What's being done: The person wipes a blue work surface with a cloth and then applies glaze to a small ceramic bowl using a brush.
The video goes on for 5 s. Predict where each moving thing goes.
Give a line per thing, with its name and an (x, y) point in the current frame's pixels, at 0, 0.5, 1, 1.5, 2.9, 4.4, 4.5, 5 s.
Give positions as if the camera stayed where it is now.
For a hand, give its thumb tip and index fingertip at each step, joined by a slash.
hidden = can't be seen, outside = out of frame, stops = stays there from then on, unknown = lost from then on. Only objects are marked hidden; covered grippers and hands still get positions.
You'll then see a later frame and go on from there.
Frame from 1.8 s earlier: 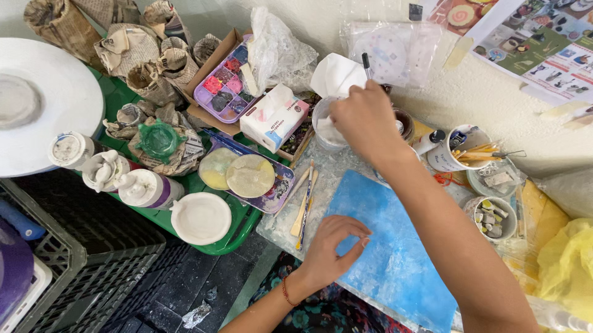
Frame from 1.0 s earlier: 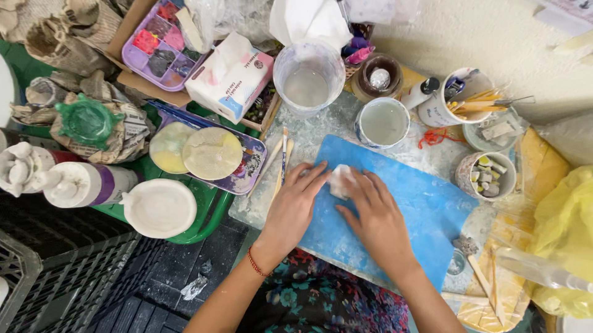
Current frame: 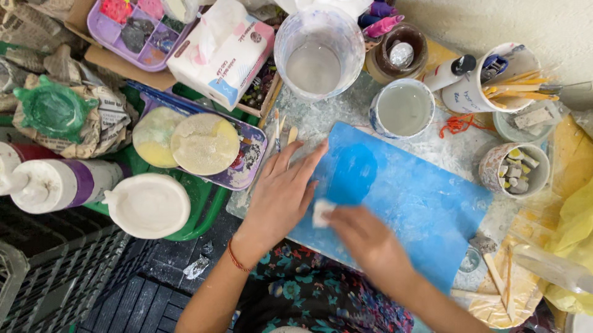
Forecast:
small white cloth: (322, 214) (330, 152) (327, 199) (315, 187) (384, 229) (398, 268) (393, 253) (382, 267)
left hand: (314, 184)/(324, 139) (340, 213)/(311, 139) (313, 175)/(318, 135) (309, 174)/(313, 130) (318, 186)/(338, 163) (324, 201)/(345, 174) stops
right hand: (342, 235)/(331, 216) (340, 184)/(332, 161) (342, 220)/(335, 202) (315, 215)/(311, 196) (398, 245)/(392, 232) (413, 289)/(406, 277) (408, 270)/(410, 263) (391, 277)/(397, 278)

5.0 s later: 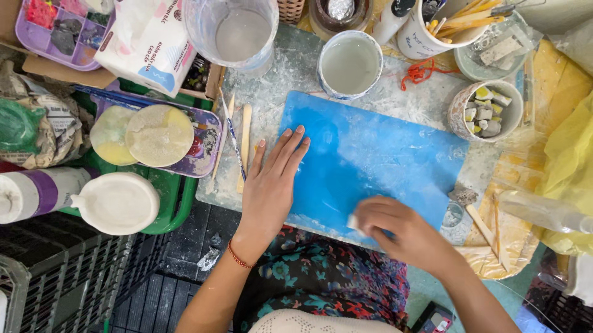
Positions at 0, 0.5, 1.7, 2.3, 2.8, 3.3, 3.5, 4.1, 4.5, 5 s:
small white cloth: (356, 223) (312, 162) (425, 154) (371, 140) (348, 126) (439, 142) (435, 144) (381, 109) (445, 143) (433, 184)
left hand: (290, 170)/(305, 139) (321, 203)/(300, 132) (331, 206)/(305, 130) (332, 206)/(303, 131) (333, 205)/(304, 133) (332, 205)/(303, 131) (334, 205)/(304, 132) (330, 206)/(300, 132) (332, 203)/(305, 135) (351, 231)/(340, 162)
right hand: (367, 232)/(370, 231) (323, 179)/(321, 163) (420, 166)/(415, 161) (366, 156)/(364, 149) (341, 145)/(343, 137) (426, 149)/(429, 136) (423, 154)/(424, 150) (382, 128)/(382, 117) (436, 159)/(438, 145) (427, 199)/(427, 188)

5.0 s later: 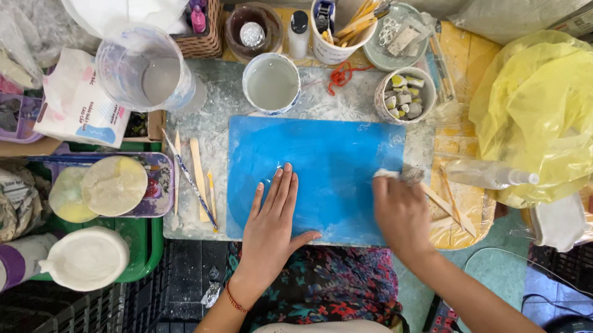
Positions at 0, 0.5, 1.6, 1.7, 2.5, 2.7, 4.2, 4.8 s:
small white cloth: (385, 175) (303, 189) (347, 206) (382, 205) (372, 213) (389, 217) (421, 162) (407, 138)
left hand: (319, 237)/(292, 175) (288, 209)/(288, 172) (258, 215)/(286, 173) (259, 215)/(284, 172) (269, 219)/(288, 174) (292, 206)/(294, 171) (358, 227)/(350, 174) (357, 226)/(332, 168)
right hand: (384, 191)/(380, 180) (304, 203)/(301, 199) (347, 219)/(346, 224) (377, 215)/(378, 224) (369, 223)/(369, 229) (389, 231)/(387, 229) (413, 178)/(411, 173) (403, 154)/(401, 142)

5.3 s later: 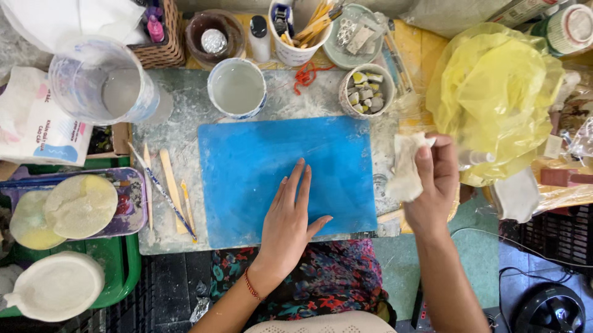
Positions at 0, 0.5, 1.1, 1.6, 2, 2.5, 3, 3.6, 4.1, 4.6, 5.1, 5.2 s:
small white cloth: (408, 165) (374, 192) (305, 177) (290, 162) (322, 146) (210, 94) (74, 88) (91, 105) (192, 206) (216, 208) (228, 212) (240, 227)
left hand: (332, 217)/(306, 168) (355, 208)/(365, 201) (288, 211)/(287, 190) (256, 204)/(250, 204) (249, 209)/(244, 207) (231, 230)/(220, 223) (235, 231)/(226, 220) (245, 232)/(237, 220) (235, 243)/(188, 210) (236, 241)/(184, 207) (231, 237)/(199, 207) (223, 236)/(204, 204)
right hand: (424, 147)/(422, 143) (393, 189)/(403, 183) (312, 198)/(308, 182) (300, 186)/(289, 168) (327, 158)/(324, 149) (226, 99)/(216, 94) (110, 90)/(96, 83) (86, 93)/(84, 93) (209, 211)/(196, 201) (229, 219)/(221, 212) (239, 224)/(230, 217) (249, 232)/(241, 225)

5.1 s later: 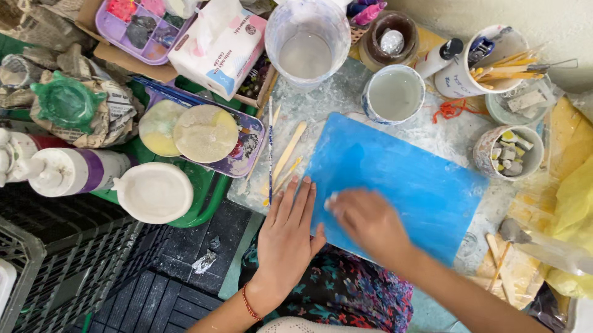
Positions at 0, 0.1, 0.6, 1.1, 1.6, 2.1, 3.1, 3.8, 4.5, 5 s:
small white cloth: (331, 202) (331, 220) (345, 223) (363, 219) (369, 219) (378, 229) (393, 216) (370, 207) (436, 178) (394, 185)
blue work mat: (389, 192) (389, 192) (389, 192) (389, 192) (389, 192) (389, 192) (389, 192) (376, 201) (377, 200) (381, 202)
left hand: (320, 224)/(309, 185) (313, 220)/(313, 184) (325, 192)/(333, 168) (349, 228)/(345, 161) (349, 234)/(346, 161) (366, 246)/(384, 179) (363, 244)/(384, 175) (359, 238)/(375, 179) (357, 248)/(342, 206) (359, 249)/(342, 203)
right hand: (334, 217)/(332, 208) (337, 229)/(335, 220) (349, 229)/(351, 223) (362, 225)/(367, 221) (370, 228)/(373, 223) (381, 237)/(382, 228) (401, 238)/(395, 218) (373, 233)/(375, 214) (431, 191)/(433, 185) (389, 201)/(392, 190)

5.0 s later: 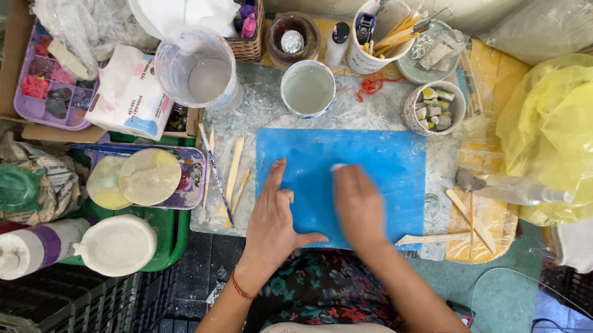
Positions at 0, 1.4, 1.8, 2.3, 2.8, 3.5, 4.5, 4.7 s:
small white cloth: (338, 168) (360, 135) (323, 157) (400, 164) (351, 187) (378, 197) (421, 230) (424, 232)
left hand: (325, 238)/(291, 201) (325, 236)/(288, 195) (322, 236)/(290, 197) (327, 236)/(289, 197) (325, 233)/(290, 197) (316, 235)/(289, 204) (315, 202)/(307, 185) (371, 228)/(369, 199)
right hand: (340, 185)/(337, 173) (360, 144)/(362, 140) (328, 183)/(324, 164) (400, 174)/(403, 172) (359, 207)/(350, 188) (380, 207)/(378, 200) (422, 230)/(429, 225) (437, 228)/(432, 219)

